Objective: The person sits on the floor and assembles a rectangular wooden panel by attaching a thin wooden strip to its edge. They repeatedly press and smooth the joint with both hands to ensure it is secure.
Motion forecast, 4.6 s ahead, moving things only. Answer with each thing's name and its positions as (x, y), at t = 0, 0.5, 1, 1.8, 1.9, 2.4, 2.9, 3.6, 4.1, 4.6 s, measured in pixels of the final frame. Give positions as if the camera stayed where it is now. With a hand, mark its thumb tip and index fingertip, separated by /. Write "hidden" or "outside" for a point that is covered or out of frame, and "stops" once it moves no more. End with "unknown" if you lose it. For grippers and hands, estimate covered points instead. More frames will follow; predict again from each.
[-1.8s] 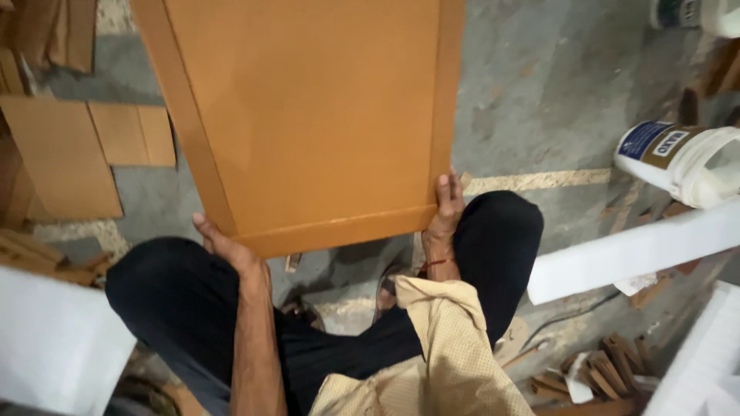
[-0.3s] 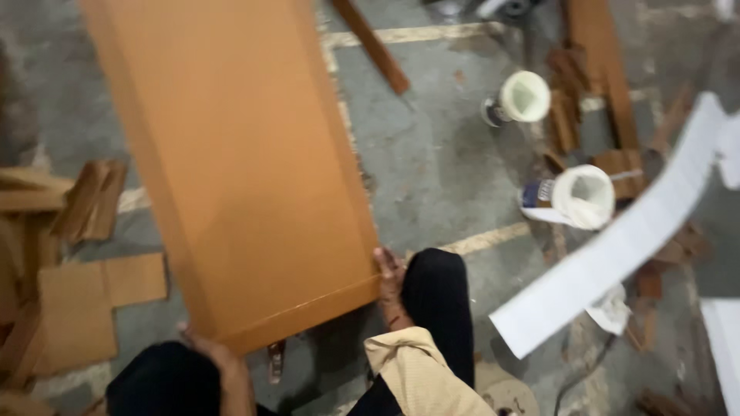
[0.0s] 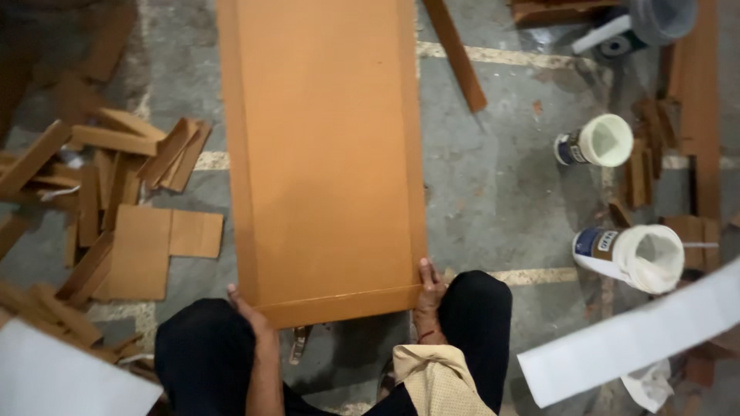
large rectangular orange-brown panel: (324, 133) (328, 139) (336, 147) (340, 157) (338, 156) (338, 154) (338, 155) (339, 153) (326, 194) (330, 219)
left hand: (230, 286)/(251, 273) (238, 293)/(263, 282) (241, 294)/(263, 283) (244, 294)/(267, 282) (244, 294)/(267, 281) (242, 293)/(263, 281) (241, 293)/(266, 280) (240, 287)/(264, 277) (224, 282)/(242, 280) (226, 273)/(237, 274)
right hand: (425, 260)/(421, 255) (429, 263)/(427, 258) (431, 264)/(423, 263) (433, 261)/(423, 260) (433, 261)/(423, 260) (433, 261)/(423, 261) (431, 260)/(421, 262) (431, 257)/(421, 258) (427, 243)/(427, 243) (427, 236)/(437, 231)

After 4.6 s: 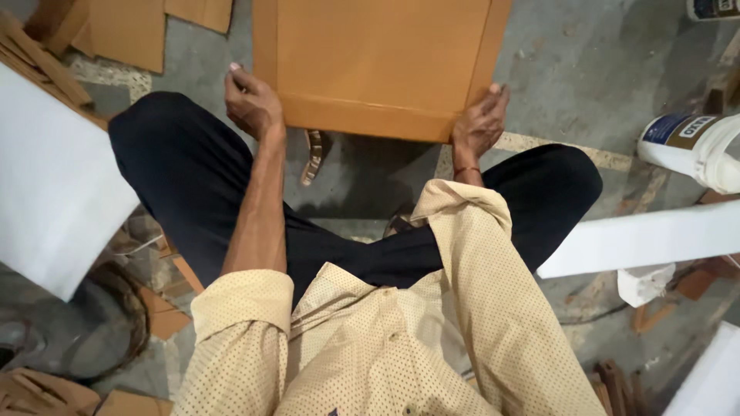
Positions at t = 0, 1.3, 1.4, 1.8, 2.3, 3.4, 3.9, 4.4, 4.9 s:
large rectangular orange-brown panel: (379, 35) (394, 30) (393, 36) (391, 42) (395, 25) (388, 8) (389, 0) outside outside
left hand: (237, 75)/(249, 82) (229, 55)/(263, 89) (230, 60)/(270, 97) (228, 51)/(267, 82) (227, 57)/(258, 98) (268, 56)/(219, 43) (345, 68)/(295, 13) (365, 77)/(328, 13) (367, 79)/(329, 19)
right hand: (494, 91)/(504, 90) (504, 73)/(509, 74) (508, 71)/(502, 76) (511, 63)/(504, 65) (509, 80)/(503, 81) (491, 81)/(530, 69) (447, 78)/(489, 45) (452, 70)/(495, 35) (453, 67)/(491, 34)

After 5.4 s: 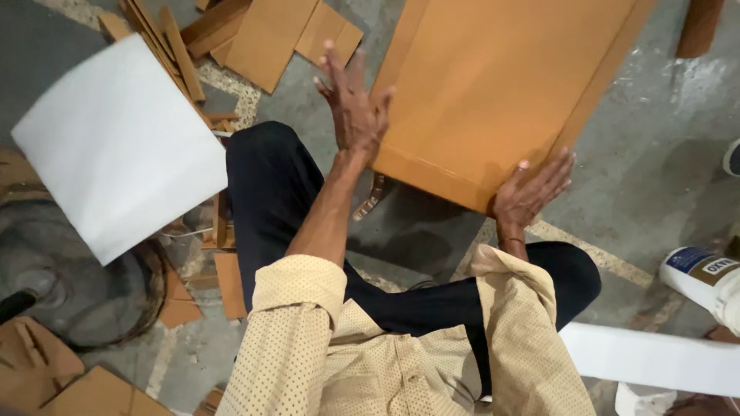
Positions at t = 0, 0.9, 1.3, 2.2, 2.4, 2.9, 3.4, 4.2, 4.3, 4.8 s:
large rectangular orange-brown panel: (515, 72) (505, 64) (526, 30) (521, 23) (514, 26) (514, 23) (505, 24) (496, 41) (498, 46) (482, 59)
left hand: (390, 92)/(355, 60) (316, 90)/(315, 87) (323, 108)/(326, 117) (314, 104)/(320, 120) (313, 105)/(319, 122) (313, 99)/(321, 112) (312, 99)/(319, 112) (310, 87)/(322, 109) (310, 85)/(322, 108) (326, 82)/(325, 98)
right hand: (520, 166)/(564, 154) (518, 168)/(561, 153) (517, 171)/(563, 155) (545, 191)/(560, 190) (546, 191)/(554, 190) (568, 204)/(535, 199) (564, 200)/(530, 199) (570, 191)/(534, 190) (570, 191)/(541, 188) (556, 179)/(546, 180)

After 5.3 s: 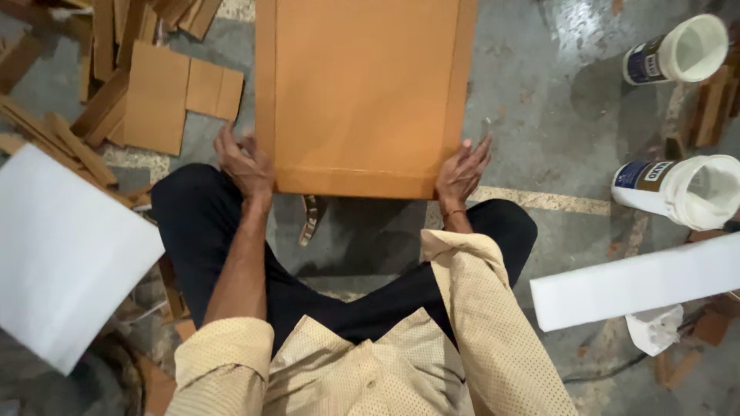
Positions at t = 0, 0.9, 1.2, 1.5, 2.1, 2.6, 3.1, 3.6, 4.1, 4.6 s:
large rectangular orange-brown panel: (364, 58) (360, 68) (370, 69) (369, 66) (360, 75) (359, 78) (349, 75) (358, 61) (370, 49) (370, 35)
left hand: (247, 128)/(231, 120) (297, 130)/(254, 98) (365, 148)/(330, 112) (363, 145)/(329, 110) (324, 139)/(292, 109) (320, 148)/(291, 121) (273, 115)/(235, 96) (317, 133)/(283, 95) (350, 148)/(312, 105) (337, 141)/(307, 99)
right hand: (465, 141)/(488, 132) (429, 141)/(454, 113) (399, 143)/(428, 114) (395, 141)/(425, 111) (410, 143)/(441, 114) (415, 134)/(441, 106) (420, 138)/(450, 112) (421, 132)/(448, 108) (425, 132)/(451, 109) (435, 130)/(462, 108)

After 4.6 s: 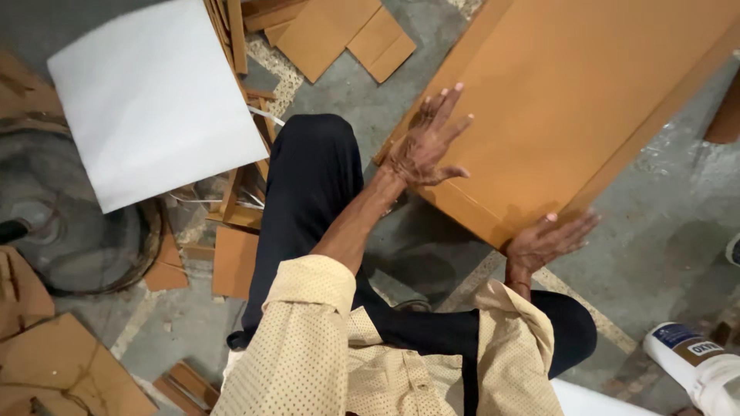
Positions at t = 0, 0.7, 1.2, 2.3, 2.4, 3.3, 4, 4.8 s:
large rectangular orange-brown panel: (572, 92) (598, 83) (587, 84) (533, 140) (534, 143) (528, 132) (533, 124) (527, 122)
left hand: (470, 171)/(468, 113) (462, 140)/(449, 85) (423, 105)/(392, 76) (428, 97)/(402, 82) (432, 98)/(407, 83) (433, 87)/(411, 88) (435, 88)/(411, 80) (427, 87)/(403, 76)
right hand: (553, 211)/(594, 209) (554, 213)/(591, 210) (553, 219)/(589, 213) (486, 173)/(540, 163) (481, 168)/(534, 157) (593, 232)/(551, 246) (599, 238)/(557, 236) (597, 235)/(557, 231)

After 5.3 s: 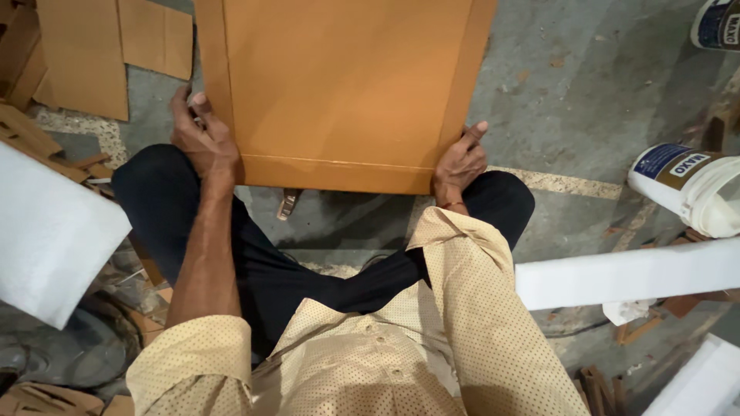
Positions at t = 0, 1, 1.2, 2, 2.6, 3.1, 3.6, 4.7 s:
large rectangular orange-brown panel: (343, 58) (341, 76) (342, 79) (344, 75) (357, 64) (367, 41) (369, 53) (354, 59)
left hand: (199, 93)/(187, 86) (203, 94)/(190, 87) (208, 103)/(180, 80) (350, 142)/(310, 83) (334, 136)/(295, 79) (334, 144)/(293, 78) (305, 110)/(252, 57) (212, 84)/(177, 73)
right hand: (483, 124)/(456, 127) (480, 121)/(455, 127) (483, 120)/(459, 122) (395, 127)/(432, 95) (405, 127)/(444, 99) (408, 124)/(444, 94) (412, 119)/(448, 90) (446, 118)/(486, 103)

